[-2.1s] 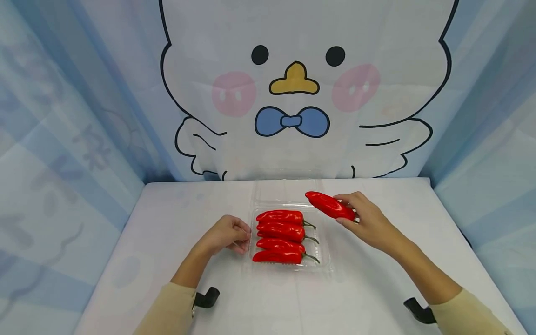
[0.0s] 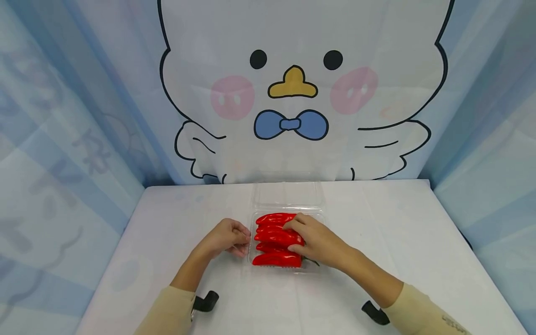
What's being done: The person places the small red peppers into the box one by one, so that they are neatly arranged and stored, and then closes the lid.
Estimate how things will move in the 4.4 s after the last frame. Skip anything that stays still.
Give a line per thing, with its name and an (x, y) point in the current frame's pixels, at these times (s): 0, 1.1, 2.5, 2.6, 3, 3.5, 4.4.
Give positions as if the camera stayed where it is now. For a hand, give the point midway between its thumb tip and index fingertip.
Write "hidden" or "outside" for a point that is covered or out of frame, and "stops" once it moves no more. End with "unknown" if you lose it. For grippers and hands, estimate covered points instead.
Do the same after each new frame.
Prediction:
right hand: (287, 239) (285, 243) (289, 242) (289, 242) (289, 243) (289, 243) (294, 228)

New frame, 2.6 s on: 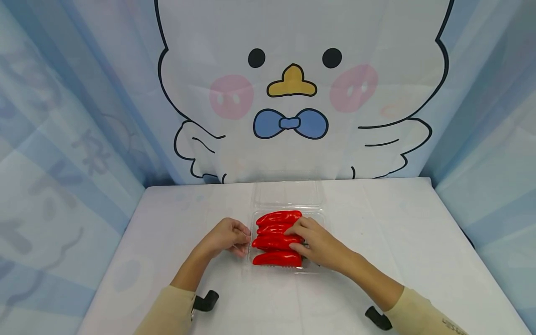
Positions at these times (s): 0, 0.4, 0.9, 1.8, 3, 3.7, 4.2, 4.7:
right hand: (289, 241) (289, 242) (289, 242) (294, 228) (315, 189) (320, 175) (325, 177) (321, 182)

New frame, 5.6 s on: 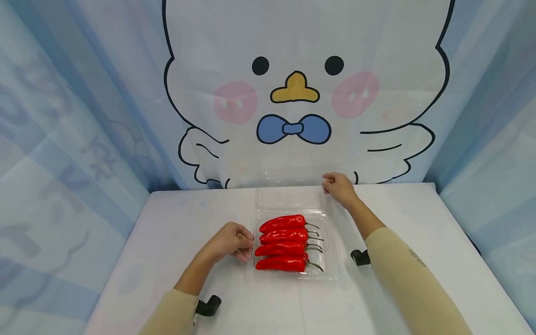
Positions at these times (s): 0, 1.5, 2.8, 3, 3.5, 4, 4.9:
clear plastic box with hinged lid: (291, 242) (291, 226) (290, 215) stops
left hand: (256, 241) (257, 226) (258, 212) (255, 208) (249, 203) (252, 216) (255, 228)
right hand: (324, 179) (331, 167) (336, 199) (335, 203) (334, 209) (334, 216) (335, 218)

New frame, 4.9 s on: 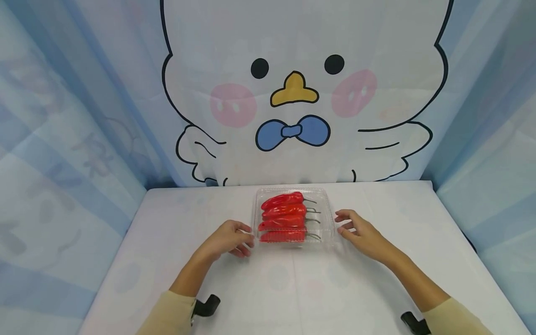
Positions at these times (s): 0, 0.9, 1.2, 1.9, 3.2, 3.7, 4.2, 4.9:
right hand: (337, 220) (336, 233) (336, 239) (336, 242) stops

